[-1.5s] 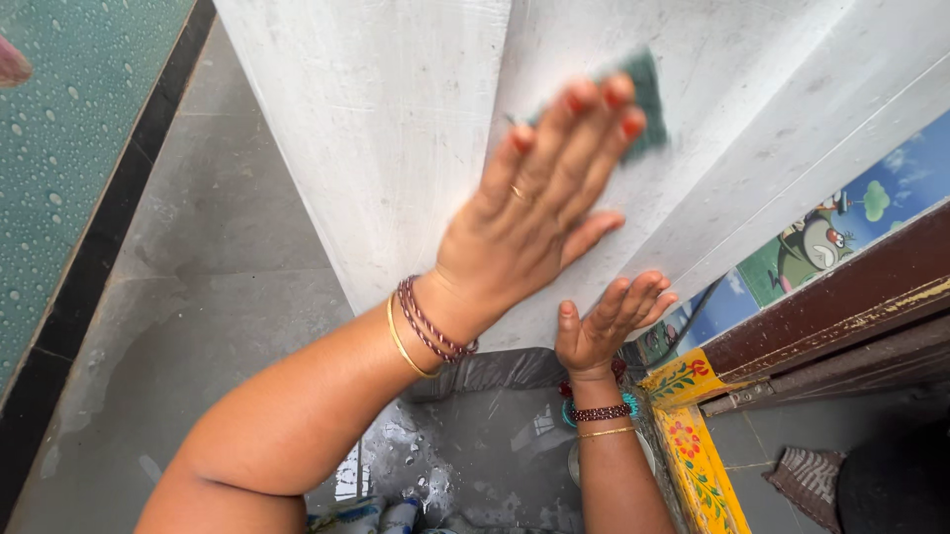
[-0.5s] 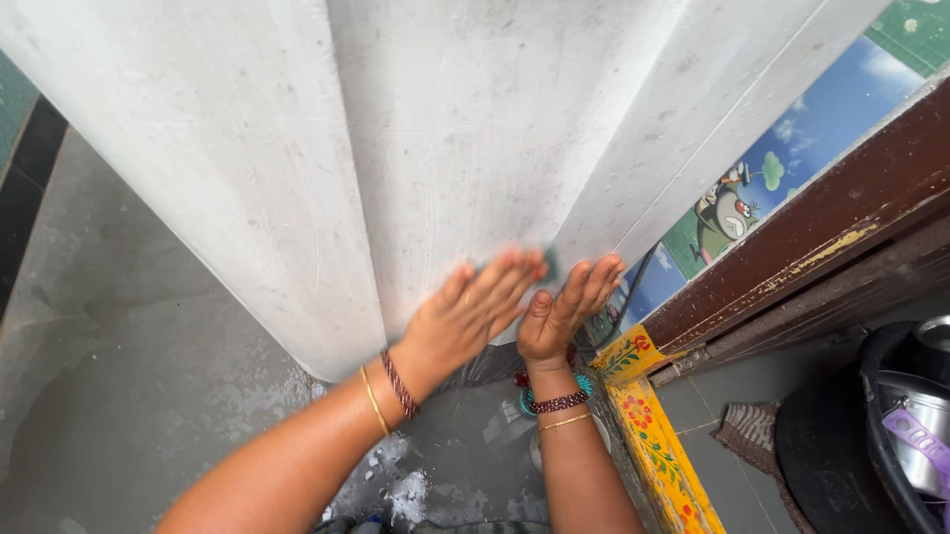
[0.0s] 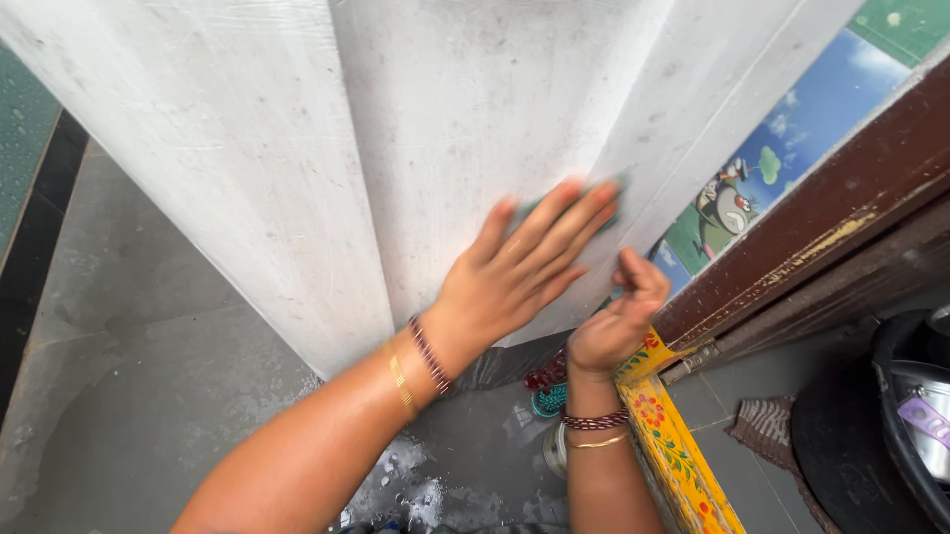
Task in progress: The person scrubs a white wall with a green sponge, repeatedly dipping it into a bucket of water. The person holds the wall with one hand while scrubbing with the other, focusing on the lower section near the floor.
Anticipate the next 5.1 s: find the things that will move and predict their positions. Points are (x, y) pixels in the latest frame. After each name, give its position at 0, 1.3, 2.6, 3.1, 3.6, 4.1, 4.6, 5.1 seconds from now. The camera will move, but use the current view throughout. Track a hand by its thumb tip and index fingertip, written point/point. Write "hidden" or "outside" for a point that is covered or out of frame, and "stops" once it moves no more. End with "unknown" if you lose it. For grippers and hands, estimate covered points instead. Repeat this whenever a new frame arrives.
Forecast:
green scrub sponge: (572, 208) (553, 289) (553, 302) (619, 236) (589, 278) (565, 312) hidden hidden
left hand: (573, 267)/(594, 216) (406, 332)/(423, 292) stops
right hand: (656, 303)/(627, 250) (503, 311)/(535, 291) (542, 302)/(575, 279) (583, 258)/(639, 224) (531, 309)/(591, 288) (545, 309)/(590, 291) (489, 341)/(555, 321) (532, 321)/(584, 313)

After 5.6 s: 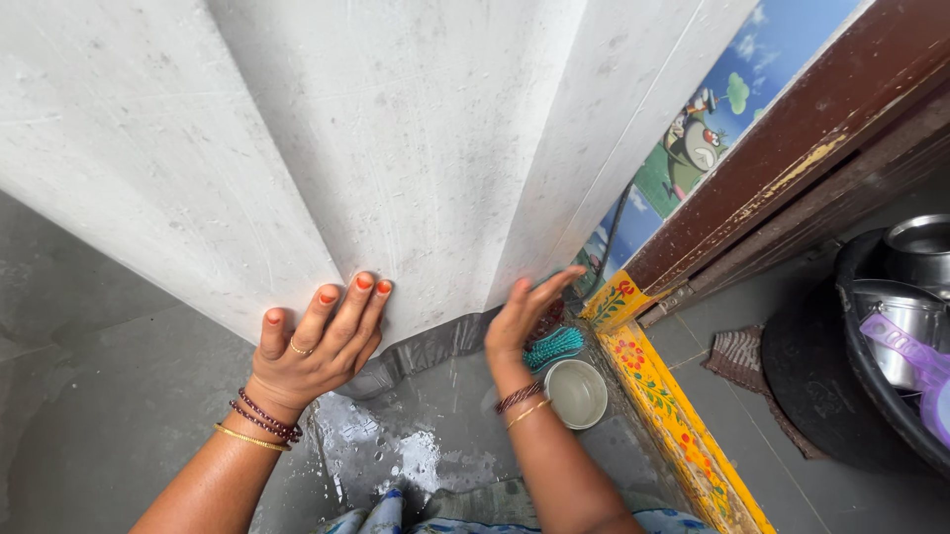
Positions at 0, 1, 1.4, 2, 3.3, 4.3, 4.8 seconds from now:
green scrub sponge: hidden (559, 237) (566, 215) (525, 227) (510, 233) (495, 241) (535, 228)
right hand: (521, 281)/(573, 267) (483, 287)/(544, 247) (483, 278)/(550, 226) (457, 290)/(503, 240) (472, 268)/(521, 227) (419, 291)/(470, 240) (460, 264)/(532, 218)

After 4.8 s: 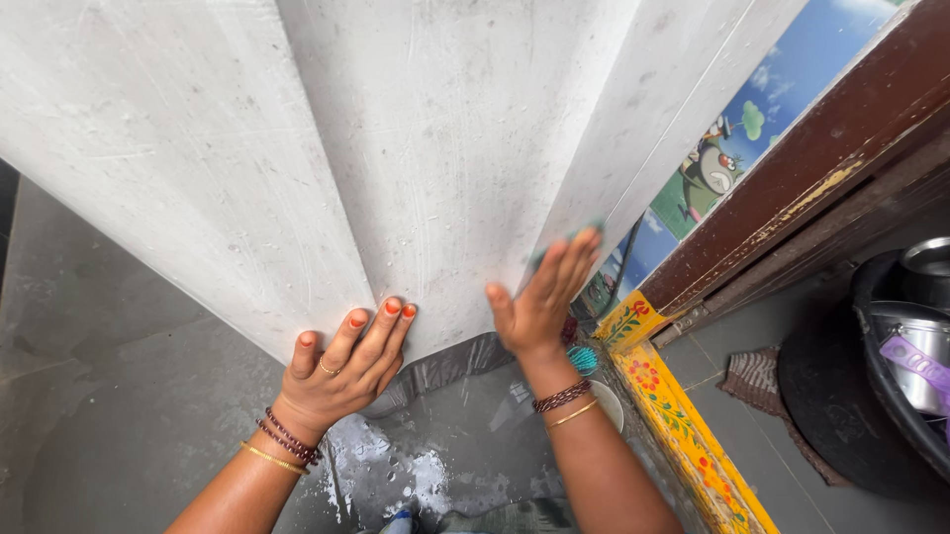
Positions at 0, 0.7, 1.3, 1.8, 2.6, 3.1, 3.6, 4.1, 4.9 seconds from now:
green scrub sponge: (566, 249) (613, 191) (672, 118) (553, 238) (460, 332) (348, 30) (364, 292) (248, 96) (410, 267)
left hand: (399, 339)/(410, 300) (399, 340)/(410, 301) (394, 342)/(407, 303) (394, 342)/(405, 305) (396, 366)/(401, 351) (385, 352)/(395, 322) (383, 378)/(385, 365) (394, 422)/(397, 402) (436, 461)/(448, 446)
right hand: (489, 284)/(564, 240) (656, 88)/(778, 6) (556, 190)/(675, 121) (262, 184)/outside (424, 365)/(422, 341) (329, 162)/(389, 10) (336, 355)/(302, 319) (175, 281)/(85, 174) (382, 336)/(367, 307)

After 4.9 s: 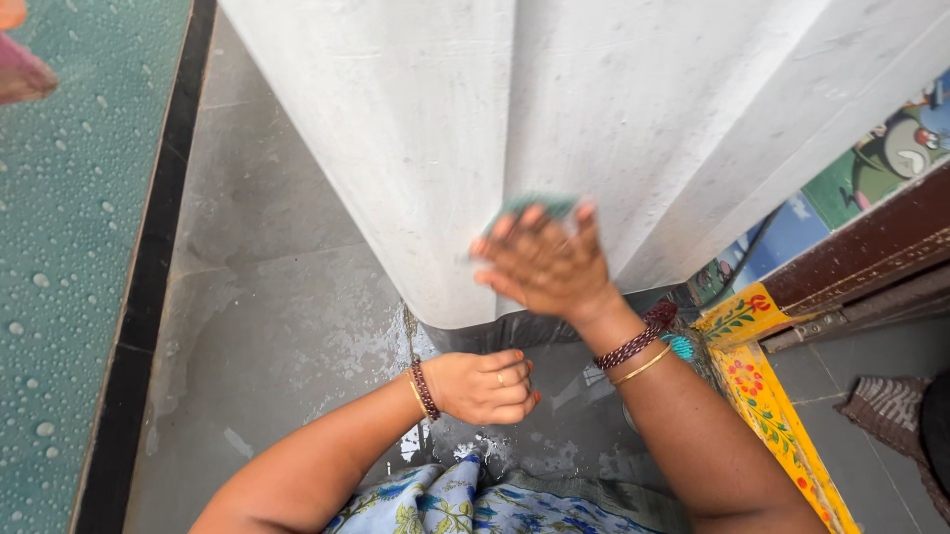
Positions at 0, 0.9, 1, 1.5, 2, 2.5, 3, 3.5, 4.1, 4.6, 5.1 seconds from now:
green scrub sponge: (527, 214) (603, 277) (540, 286) (751, 235) (648, 328) (654, 375) (658, 417) hidden hidden hidden hidden
left hand: (519, 406)/(532, 395) (496, 278)/(502, 244) (495, 279)/(501, 245) (493, 284)/(502, 248) (501, 287)/(508, 250) (534, 299)/(559, 264) (531, 293)/(557, 260) (529, 297)/(555, 263) (510, 295)/(528, 259) stops
right hand: (486, 278)/(483, 244) (523, 308)/(585, 271) (478, 330)/(511, 282) (659, 248)/(740, 234) (660, 323)/(660, 313) (643, 410)/(643, 409) (659, 404)/(658, 417) (664, 389)/(664, 397) (607, 301)/(645, 302) (635, 290)/(665, 290) (594, 318)/(600, 322)

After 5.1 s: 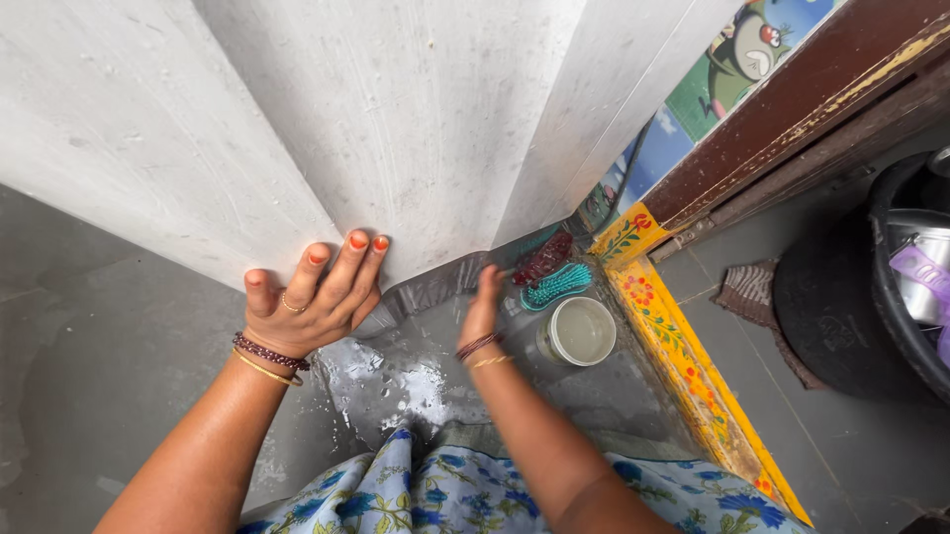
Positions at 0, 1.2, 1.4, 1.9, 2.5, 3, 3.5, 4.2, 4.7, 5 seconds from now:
green scrub sponge: hidden (495, 273) (504, 274) (520, 275) (511, 280) (505, 284) (475, 299) (454, 306) (453, 280) (447, 278)
right hand: (492, 274)/(503, 274) (454, 282)/(496, 265) (499, 248)/(545, 233) (542, 272)/(534, 266) (538, 269)/(515, 280) (529, 272)/(512, 276) (511, 282)/(488, 301) (449, 312)/(464, 298) (434, 294)/(445, 286) (424, 304)/(430, 295)

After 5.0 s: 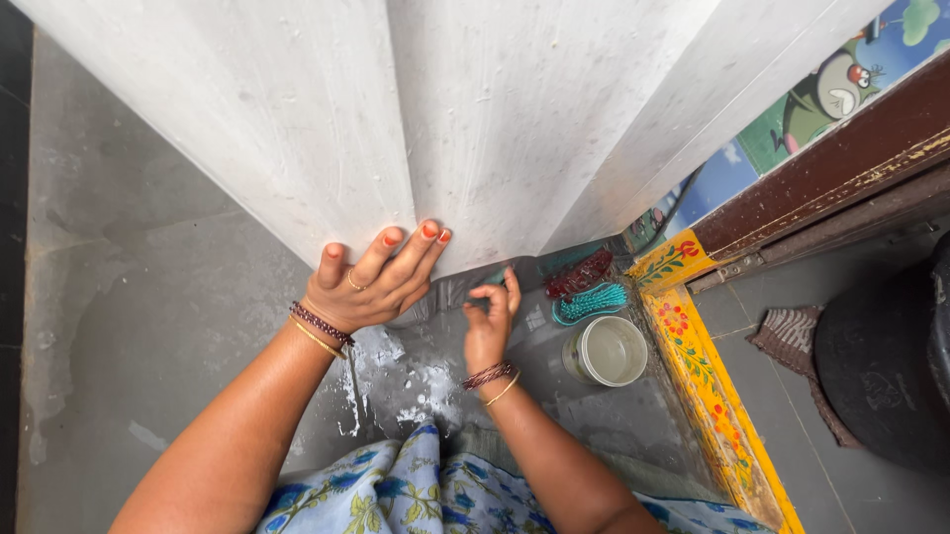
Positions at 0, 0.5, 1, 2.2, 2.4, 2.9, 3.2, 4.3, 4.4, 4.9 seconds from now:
green scrub sponge: (494, 282) (493, 283) (513, 299) (483, 289) (467, 292) (470, 299) (432, 316) (433, 316) (441, 299) hidden
right hand: (468, 305)/(475, 296) (464, 306)/(479, 289) (518, 301)/(530, 299) (488, 288)/(498, 280) (462, 294)/(471, 286) (458, 298)/(456, 286) (422, 326)/(433, 303) (411, 358)/(418, 337) (407, 357)/(422, 329) (432, 349)/(431, 324)

